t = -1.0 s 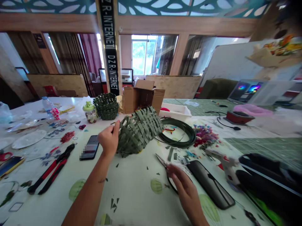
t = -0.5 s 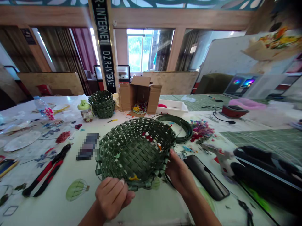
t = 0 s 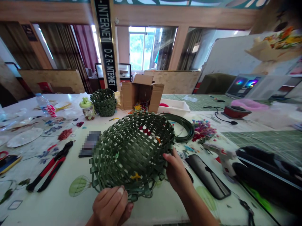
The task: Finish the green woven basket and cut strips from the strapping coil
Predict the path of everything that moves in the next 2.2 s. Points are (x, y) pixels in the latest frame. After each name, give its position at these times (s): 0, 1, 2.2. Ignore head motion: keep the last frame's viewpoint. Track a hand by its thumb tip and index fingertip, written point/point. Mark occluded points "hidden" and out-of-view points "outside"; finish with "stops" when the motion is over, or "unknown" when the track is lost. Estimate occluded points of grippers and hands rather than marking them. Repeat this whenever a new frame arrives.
large green woven basket: (132, 154) (133, 145) (134, 132)
yellow pipe-cleaner tie: (136, 176) (144, 155) hidden
left hand: (128, 201)/(129, 194) (139, 178)/(149, 166) (140, 153)/(130, 153)

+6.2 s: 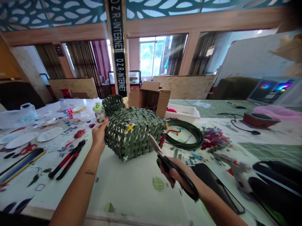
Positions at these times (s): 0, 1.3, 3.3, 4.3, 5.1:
black-handled scissors: (168, 164) (148, 148) (157, 180) stops
yellow pipe-cleaner tie: (130, 127) (126, 130) (136, 124) (142, 125) (141, 127)
left hand: (108, 119)/(108, 122) (111, 121)/(111, 125) (109, 127)/(109, 136) stops
right hand: (170, 170)/(165, 173) (144, 151)/(147, 157) (141, 136)/(144, 142) (143, 127)/(144, 132) (144, 133)/(145, 131)

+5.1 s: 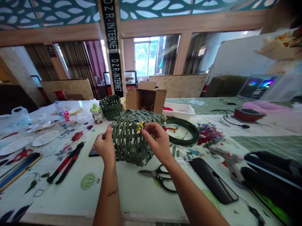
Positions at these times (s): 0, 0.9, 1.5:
yellow pipe-cleaner tie: (141, 126) (138, 129) (148, 132)
right hand: (143, 132)/(144, 129) (144, 131)/(142, 131) (150, 132)/(149, 120)

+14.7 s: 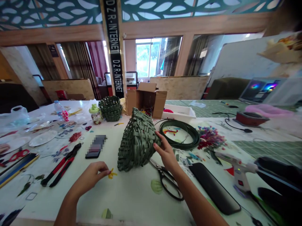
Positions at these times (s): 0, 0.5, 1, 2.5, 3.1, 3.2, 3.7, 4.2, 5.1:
large green woven basket: (137, 141) (136, 131) (122, 121) (140, 153) (140, 151) (137, 146) (132, 139) stops
black-handled scissors: (163, 175) (163, 175) (163, 173) (184, 182) (181, 186) (181, 185) (179, 181) (178, 179) (184, 179)
yellow pipe-cleaner tie: (112, 174) (101, 185) stops
left hand: (110, 171)/(108, 176) (127, 154)/(124, 142) (111, 118)/(109, 118) (146, 198)/(150, 192) (153, 169)/(147, 145) (152, 160)/(145, 140) (151, 155)/(143, 139) (153, 160)/(146, 144) (155, 160)/(151, 146)

